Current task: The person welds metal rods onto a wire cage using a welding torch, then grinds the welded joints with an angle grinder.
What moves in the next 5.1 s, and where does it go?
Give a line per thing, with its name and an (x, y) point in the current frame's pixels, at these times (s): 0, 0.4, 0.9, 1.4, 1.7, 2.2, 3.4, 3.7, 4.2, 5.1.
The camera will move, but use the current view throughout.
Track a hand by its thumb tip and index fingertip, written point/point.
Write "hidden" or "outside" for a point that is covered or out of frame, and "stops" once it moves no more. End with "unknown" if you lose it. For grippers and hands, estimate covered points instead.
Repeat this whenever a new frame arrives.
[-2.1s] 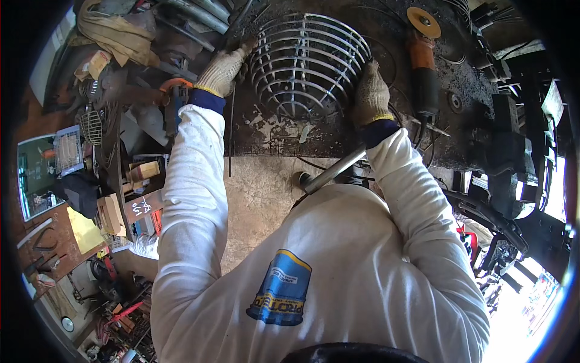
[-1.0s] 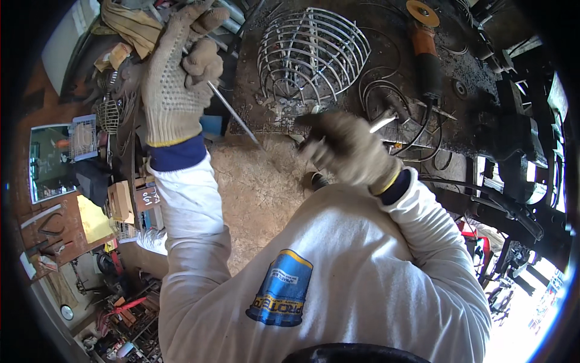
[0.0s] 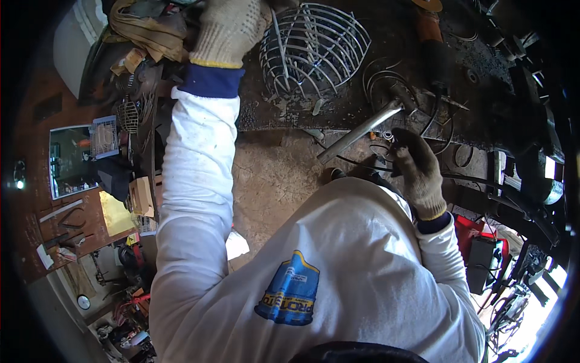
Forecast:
thin straight metal rod: (276, 32) (294, 35) (292, 45) outside outside outside outside outside hidden hidden
welding electrode holder with cable: (535, 218) (535, 218) (535, 218) (535, 218) (535, 218) (520, 211) (539, 234) (528, 192) (460, 130) (350, 110)
left hand: outside outside outside outside (265, 16)/(276, 2) outside outside outside outside/(315, 5) outside
right hand: (399, 148)/(395, 134) (406, 149)/(402, 134) (412, 154)/(409, 138) (457, 175)/(457, 163) (492, 210)/(497, 215) (514, 181)/(510, 193) (527, 204)/(532, 210) (507, 214)/(518, 193) (444, 159)/(455, 142) (355, 156)/(364, 130)

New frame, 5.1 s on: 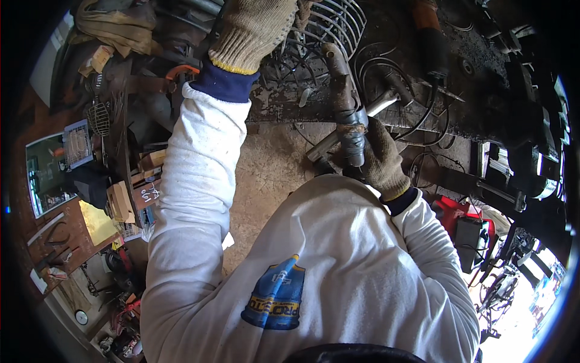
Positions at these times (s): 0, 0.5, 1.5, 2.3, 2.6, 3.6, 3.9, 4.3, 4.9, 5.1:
welding electrode holder with cable: (346, 104) (336, 105) (330, 104) (351, 96) (343, 101) (328, 101) (346, 94) (335, 99) (330, 128) (331, 120)
right hand: (347, 151)/(355, 123) (352, 136)/(352, 118) (343, 138)/(348, 121) (358, 131)/(365, 109) (352, 133)/(359, 116) (345, 133)/(350, 113) (348, 133)/(357, 111) (347, 135)/(352, 120) stops

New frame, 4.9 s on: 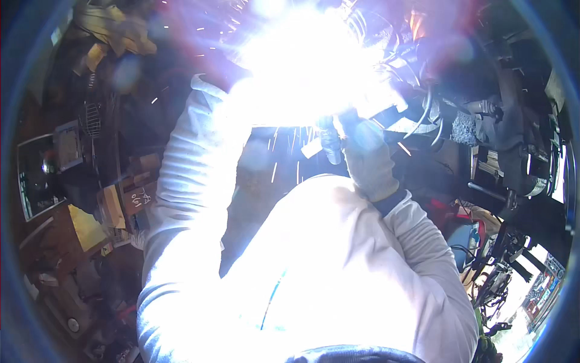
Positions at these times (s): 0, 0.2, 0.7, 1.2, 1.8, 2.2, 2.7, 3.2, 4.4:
thin straight metal rod: hidden hidden hidden hidden hidden (304, 50) outside (151, 60) (218, 62)
welding electrode holder with cable: (332, 132) (332, 123) (334, 102) (332, 103) (327, 103) (376, 109) (416, 115) (417, 106) (459, 145)
left hand: outside outside outside outside outside outside outside (135, 53)/(145, 37) (228, 75)/(226, 71)
right hand: (343, 137)/(348, 120) (344, 138)/(349, 122) (341, 141)/(349, 121) (345, 138)/(351, 122) (338, 137)/(349, 124) (372, 143)/(361, 123) (422, 157)/(395, 118) (399, 141)/(406, 107) (432, 181)/(436, 142)

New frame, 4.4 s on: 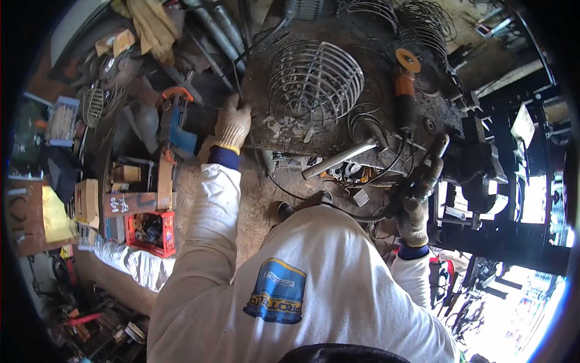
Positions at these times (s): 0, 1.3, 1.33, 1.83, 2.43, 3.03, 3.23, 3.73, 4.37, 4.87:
thin straight metal rod: (238, 89) (271, 141) (271, 141) hidden hidden hidden hidden hidden hidden hidden
welding electrode holder with cable: (428, 172) (425, 194) (427, 194) (425, 199) (438, 200) (496, 172) (496, 157) (477, 148) (496, 178) (504, 181)
left hand: (246, 102)/(243, 99) (258, 121)/(256, 111) (280, 130)/(279, 120) (396, 241)/(404, 217) (427, 236)/(429, 215) (470, 202)/(469, 182) (473, 194)/(469, 177) (472, 183)/(468, 171) (497, 185)/(490, 159) (495, 188)/(506, 161)
right hand: (407, 199)/(409, 174) (407, 218)/(407, 188) (407, 219)/(408, 188) (415, 238)/(434, 196) (461, 269)/(473, 229) (487, 242)/(485, 235) (462, 245)/(462, 240) (498, 178)/(495, 170) unknown

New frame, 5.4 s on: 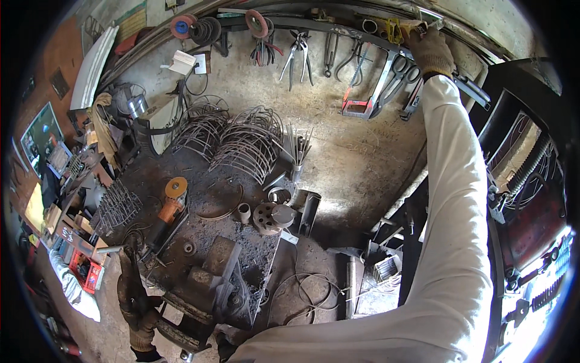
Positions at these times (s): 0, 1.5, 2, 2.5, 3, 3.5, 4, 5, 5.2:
welding electrode holder with cable: (132, 290) (130, 278) (127, 275) (92, 302) (88, 266) (96, 231) (118, 226) (112, 239) (126, 267)
long red and white electrode box: (430, 18) hidden hidden (199, 193) (179, 230) (185, 231) (183, 237) (185, 231) (185, 231)
left hand: (161, 315)/(135, 277) (155, 308)/(138, 279) (142, 308)/(142, 296) (101, 323)/(98, 300) (95, 298)/(103, 293) (96, 261)/(107, 259) (109, 251)/(123, 255) (107, 264)/(117, 246) (117, 281)/(122, 266)

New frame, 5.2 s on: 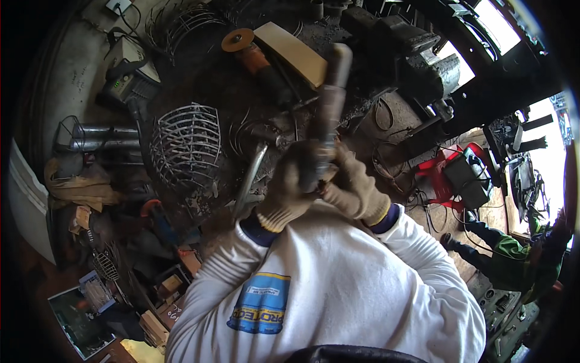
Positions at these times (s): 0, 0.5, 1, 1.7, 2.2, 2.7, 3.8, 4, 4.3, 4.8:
welding electrode holder with cable: (324, 123) (411, 163) (416, 151) (406, 150) (407, 159) (407, 160) (404, 150) (404, 145) (408, 144) (417, 148)
long red and white electrode box: (292, 54) (292, 54) (292, 54) (283, 61) (289, 48) (286, 32) (308, 42) stops
left hand: (324, 173)/(309, 143) (361, 189)/(362, 170) (318, 87)/(314, 82) (298, 47)/(276, 43) (304, 38)/(271, 39) (300, 23)/(268, 25) (311, 41)/(293, 32) (309, 80)/(304, 71) (309, 84)/(307, 84) (344, 129)/(347, 123)
right hand: (323, 198)/(322, 144) (372, 201)/(379, 167) (387, 191)/(405, 146) (389, 195)/(397, 150) (396, 207)/(401, 151) (399, 209)/(402, 149) (389, 202)/(395, 147) (390, 196)/(395, 141) (395, 191)/(394, 136) (402, 190)/(419, 125)

